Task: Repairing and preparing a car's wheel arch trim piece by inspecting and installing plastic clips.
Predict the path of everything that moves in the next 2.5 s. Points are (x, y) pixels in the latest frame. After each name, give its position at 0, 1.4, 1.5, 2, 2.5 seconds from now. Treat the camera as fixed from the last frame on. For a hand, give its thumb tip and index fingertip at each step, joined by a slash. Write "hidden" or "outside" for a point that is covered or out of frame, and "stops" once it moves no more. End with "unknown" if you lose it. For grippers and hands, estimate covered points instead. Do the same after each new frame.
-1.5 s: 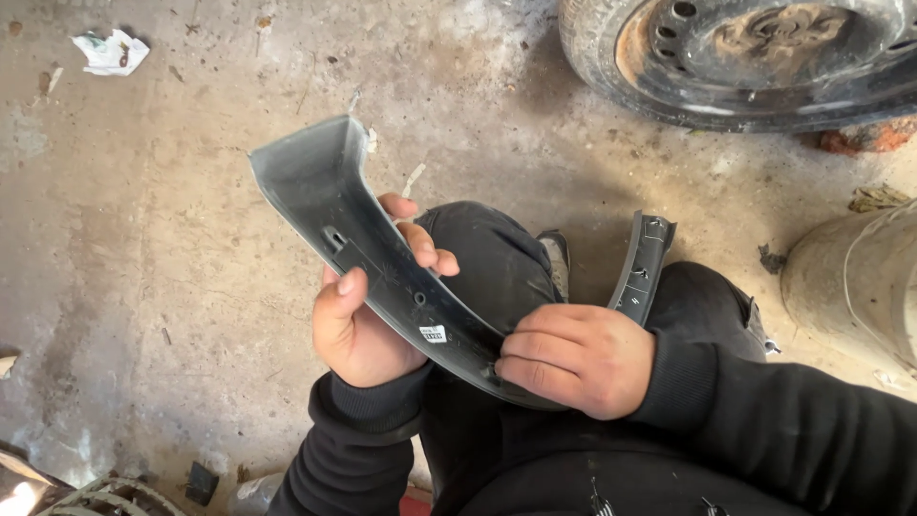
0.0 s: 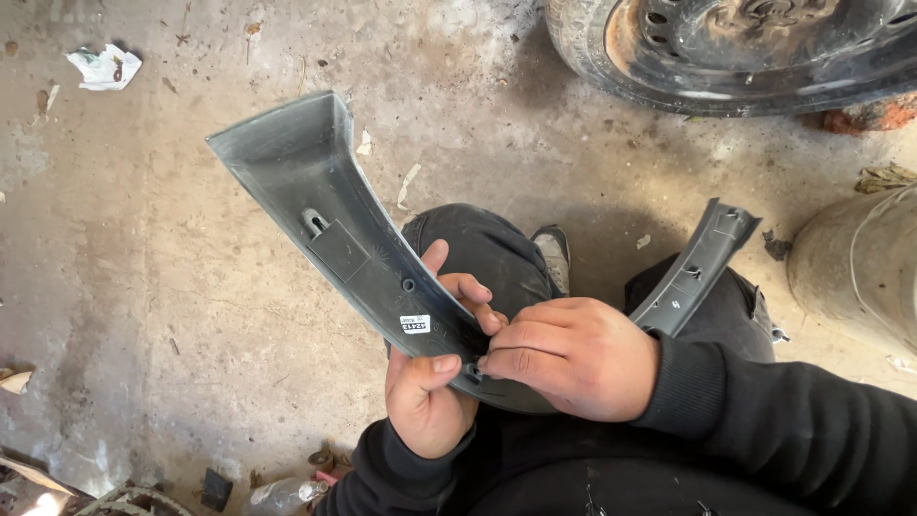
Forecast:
curved dark plastic wheel arch trim: (441, 335) (446, 318) (444, 317) (421, 315) (428, 313)
left hand: (443, 359)/(438, 247) (446, 340)/(449, 247) (442, 339)/(446, 247) (401, 323)/(419, 235) (404, 316)/(428, 240)
right hand: (515, 377)/(488, 364) (506, 359)/(490, 356) (504, 358)/(489, 354) (483, 372)/(472, 357) (472, 359)/(461, 350)

